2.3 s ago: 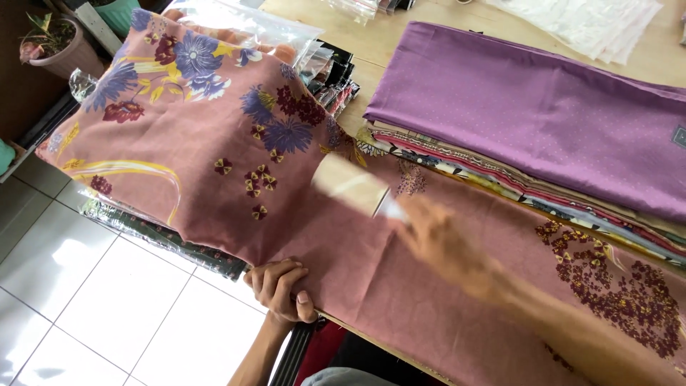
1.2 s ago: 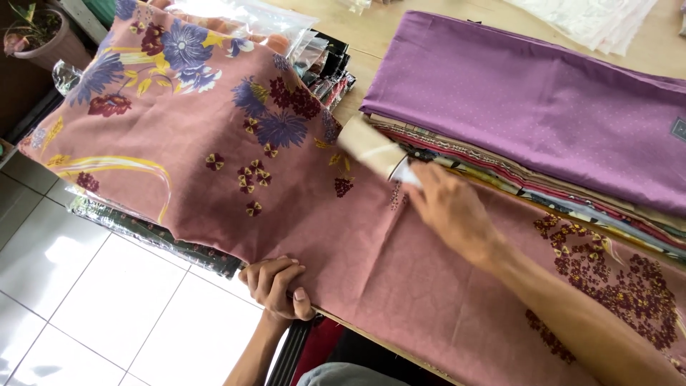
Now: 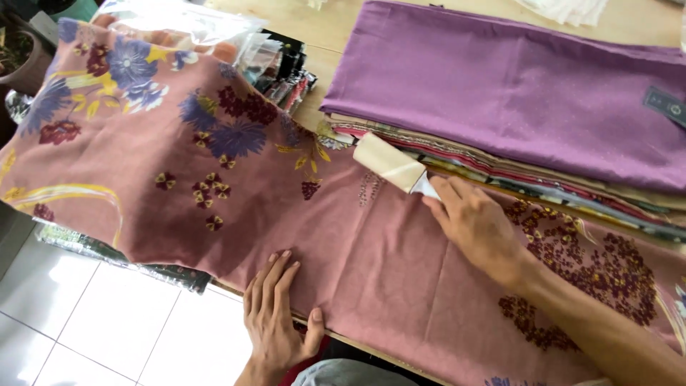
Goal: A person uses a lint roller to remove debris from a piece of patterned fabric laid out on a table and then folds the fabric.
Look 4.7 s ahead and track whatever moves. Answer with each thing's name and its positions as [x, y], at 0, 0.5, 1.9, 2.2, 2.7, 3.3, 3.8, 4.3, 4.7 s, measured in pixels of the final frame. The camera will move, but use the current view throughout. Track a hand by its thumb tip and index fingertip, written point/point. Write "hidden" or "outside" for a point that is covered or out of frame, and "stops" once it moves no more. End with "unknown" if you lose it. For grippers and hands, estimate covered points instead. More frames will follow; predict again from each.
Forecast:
lint roller: [393, 165] [378, 195] [357, 243] [378, 202] [356, 246] [298, 273] [311, 215] [334, 150] [315, 179]
left hand: [317, 309]/[297, 266] [314, 306]/[298, 275] [315, 305]/[296, 276] [314, 305]/[296, 277] [314, 305]/[295, 278] [285, 313]/[284, 298] [297, 294]/[288, 301] stops
right hand: [430, 211]/[428, 188] [430, 229]/[426, 215] [404, 271]/[398, 256] [415, 237]/[418, 219] [415, 279]/[396, 251] [351, 288]/[348, 268] [368, 240]/[360, 218] [368, 189]/[369, 175] [355, 204]/[354, 192]

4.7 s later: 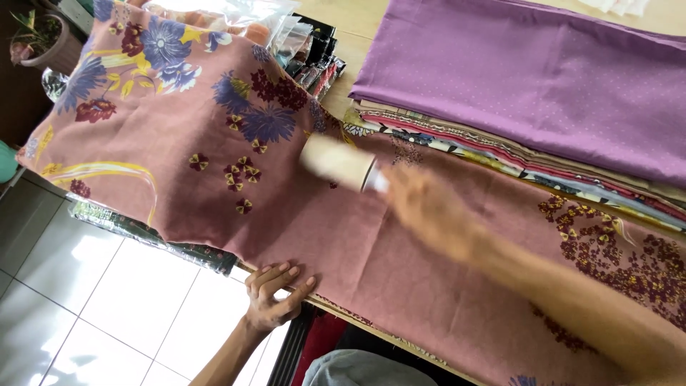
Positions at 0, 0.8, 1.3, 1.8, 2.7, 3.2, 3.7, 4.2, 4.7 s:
lint roller: [343, 164] [413, 175] [409, 275] [457, 200] [464, 226] [447, 257] [674, 327] [601, 322] [495, 310]
left hand: [318, 275]/[310, 281] [355, 324]/[366, 287] [369, 321]/[402, 306] [405, 354]/[414, 315] [426, 298]/[419, 225] [421, 302]/[418, 225] [419, 289]/[416, 228] [434, 263]/[436, 195] [448, 338]/[463, 246]
right hand: [383, 192]/[382, 179] [456, 213]/[452, 188] [462, 310]/[456, 284] [506, 248]/[503, 222] [487, 294]/[496, 275] [445, 310]/[463, 313] [638, 371]/outside [577, 376]/outside [500, 381]/[522, 381]

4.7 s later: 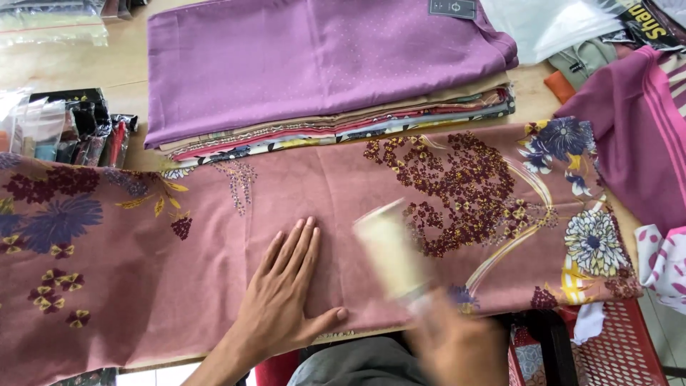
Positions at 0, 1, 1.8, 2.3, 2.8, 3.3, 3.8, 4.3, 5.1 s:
lint roller: [394, 255] [415, 303] [415, 315] [597, 248] [479, 222] [415, 189] [562, 141] [391, 202] [416, 224]
left hand: [350, 311]/[320, 228] [380, 322]/[356, 233] [381, 321]/[357, 232] [374, 312]/[356, 230] [351, 209]/[326, 154] [353, 210]/[337, 155] [348, 215]/[332, 155] [347, 215]/[334, 155] [371, 274]/[357, 184]
right hand: [421, 312]/[439, 299] [439, 357]/[454, 347] [442, 369]/[455, 360] [582, 303]/[600, 308] [490, 278]/[510, 273] [437, 233]/[449, 230] [555, 180]/[571, 196] [416, 244]/[429, 242] [440, 271]/[456, 261]

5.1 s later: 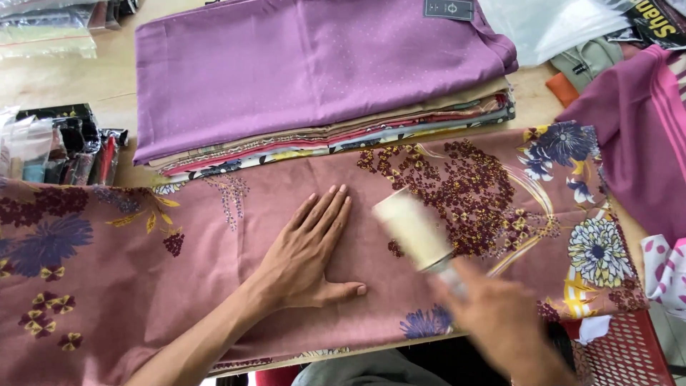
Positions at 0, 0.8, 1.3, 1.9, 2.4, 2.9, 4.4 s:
lint roller: [416, 234] [495, 234] [468, 278] [471, 300] [547, 288] [657, 286] [455, 184]
left hand: [368, 290]/[353, 198] [422, 294]/[422, 207] [442, 311]/[445, 220] [440, 341]/[453, 241] [442, 342]/[452, 241] [442, 342]/[452, 240] [396, 211]/[383, 155]
right hand: [441, 283]/[458, 271] [502, 292]/[529, 295] [497, 334]/[513, 306] [505, 355]/[519, 349] [553, 353]/[571, 343] [632, 333]/[650, 348] [478, 228]/[492, 236]

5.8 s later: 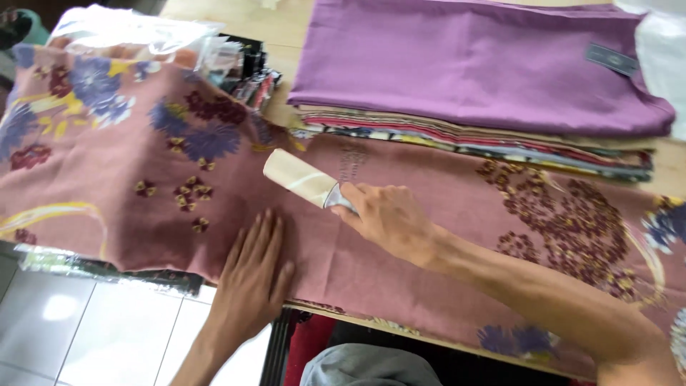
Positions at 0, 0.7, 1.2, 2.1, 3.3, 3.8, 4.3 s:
lint roller: [304, 180] [277, 223] [277, 235] [303, 199] [339, 255] [360, 217] [383, 161]
left hand: [289, 262]/[280, 216] [266, 302]/[258, 278] [260, 286]/[260, 279] [276, 309]/[276, 280] [314, 311]/[326, 299] [347, 320]/[345, 295] [339, 309]/[365, 292]
right hand: [336, 211]/[350, 200] [313, 236]/[305, 208] [319, 244]/[321, 227] [339, 219]/[341, 198] [384, 267]/[385, 257] [399, 243]/[400, 222] [412, 195]/[422, 180]

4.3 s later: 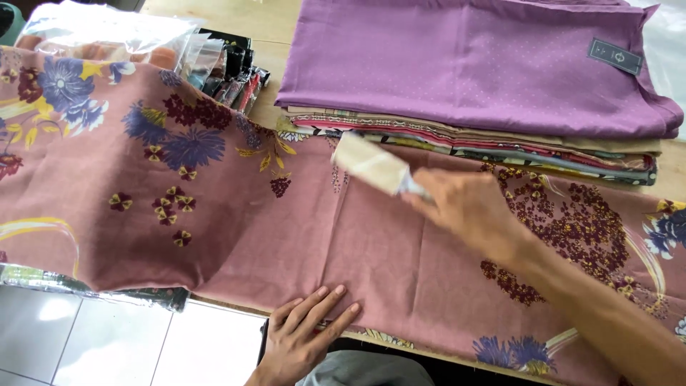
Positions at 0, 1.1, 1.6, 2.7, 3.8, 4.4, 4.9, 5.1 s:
lint roller: [375, 166] [379, 164] [374, 167] [405, 245] [442, 213] [471, 172] [513, 203] [609, 213]
left hand: [329, 322]/[357, 304] [334, 324]/[359, 306] [334, 325]/[357, 306] [387, 332]/[424, 313] [413, 344]/[440, 316] [439, 352]/[468, 334] [455, 230]/[457, 170] [457, 225]/[456, 165]
right hand: [406, 202]/[416, 185] [410, 199]/[419, 187] [404, 202]/[409, 181] [450, 272]/[452, 254] [488, 249]/[488, 236] [501, 212]/[511, 207] [502, 250]/[523, 262] [596, 256]/[606, 273]

